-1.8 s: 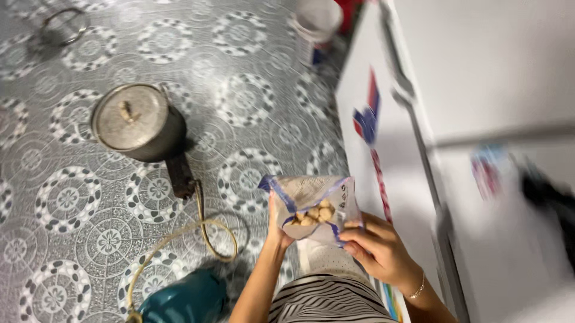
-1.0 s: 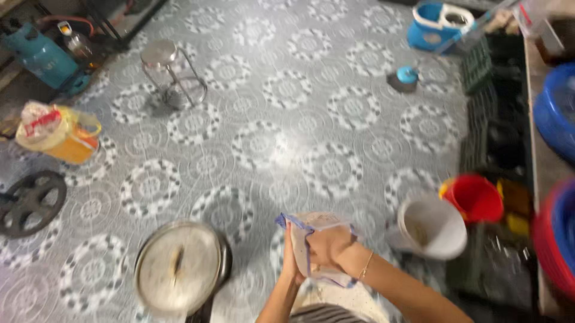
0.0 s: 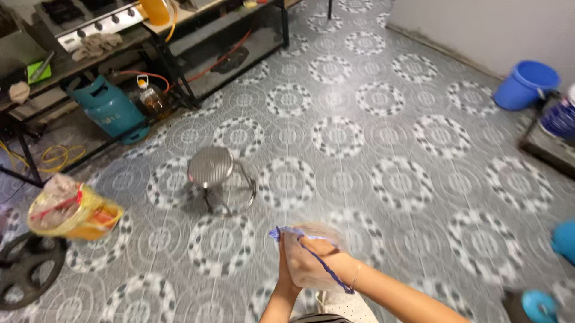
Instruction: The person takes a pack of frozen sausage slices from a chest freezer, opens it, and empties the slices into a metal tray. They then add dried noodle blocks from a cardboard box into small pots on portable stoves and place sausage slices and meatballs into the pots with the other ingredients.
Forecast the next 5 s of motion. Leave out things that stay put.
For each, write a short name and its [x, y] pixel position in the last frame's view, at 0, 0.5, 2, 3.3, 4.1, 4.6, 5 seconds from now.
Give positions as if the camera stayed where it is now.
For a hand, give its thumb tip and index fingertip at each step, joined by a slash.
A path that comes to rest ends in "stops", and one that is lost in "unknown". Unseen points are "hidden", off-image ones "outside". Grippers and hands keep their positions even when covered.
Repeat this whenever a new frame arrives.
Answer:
clear zip bag of meatballs: [313, 258] [268, 133] [110, 43] [125, 38] [129, 38] [129, 52] [139, 59]
left hand: [282, 235]/[302, 230] [246, 121]/[259, 119] [88, 40]/[97, 43] [106, 36]/[113, 35] [109, 40]/[118, 35] [113, 57]/[121, 49] [120, 63]/[129, 64]
right hand: [302, 264]/[304, 256] [263, 127]/[262, 126] outside/[93, 2] [108, 9]/[108, 12] [121, 24]/[119, 27] [113, 6]/[110, 10] outside

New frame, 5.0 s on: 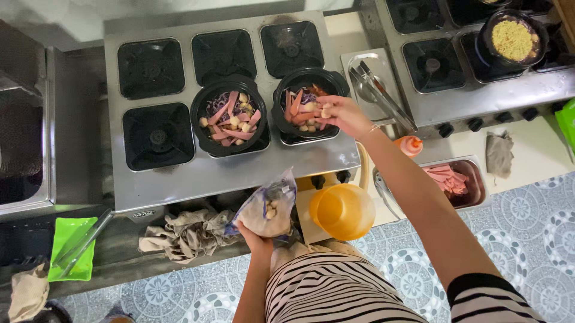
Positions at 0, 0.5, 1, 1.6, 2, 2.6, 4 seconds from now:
clear zip bag of meatballs: [268, 209] [268, 209] [270, 218] [274, 218] [273, 220] [273, 221] hidden
orange plastic pitcher: [343, 211] [343, 211] [343, 211] [343, 211] [343, 211] [343, 211] outside
left hand: [236, 219]/[250, 204] [246, 218]/[232, 211] [248, 201]/[244, 200] [257, 201]/[251, 190] [253, 212]/[247, 199] [266, 226]/[263, 213] outside
right hand: [325, 110]/[319, 100] [314, 160]/[302, 156] [264, 198]/[264, 196] [262, 215]/[261, 212] [275, 201]/[275, 199] [366, 196]/[369, 196] outside

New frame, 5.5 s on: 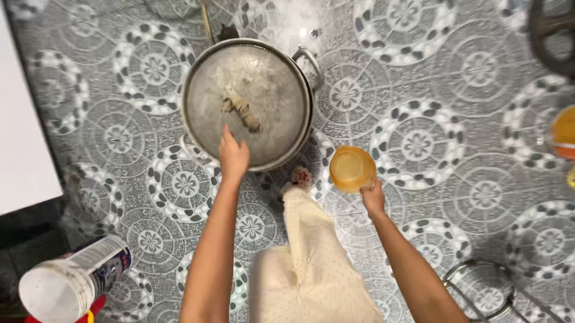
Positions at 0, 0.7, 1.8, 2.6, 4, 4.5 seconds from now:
orange plastic pitcher: [352, 170] [339, 169] hidden hidden hidden hidden
large round metal pot lid: [246, 105] [229, 116] outside outside outside outside
left hand: [244, 138]/[223, 122] [219, 152]/[207, 149] outside outside outside outside
right hand: [360, 184]/[371, 174] [338, 185]/[350, 178] outside outside outside outside

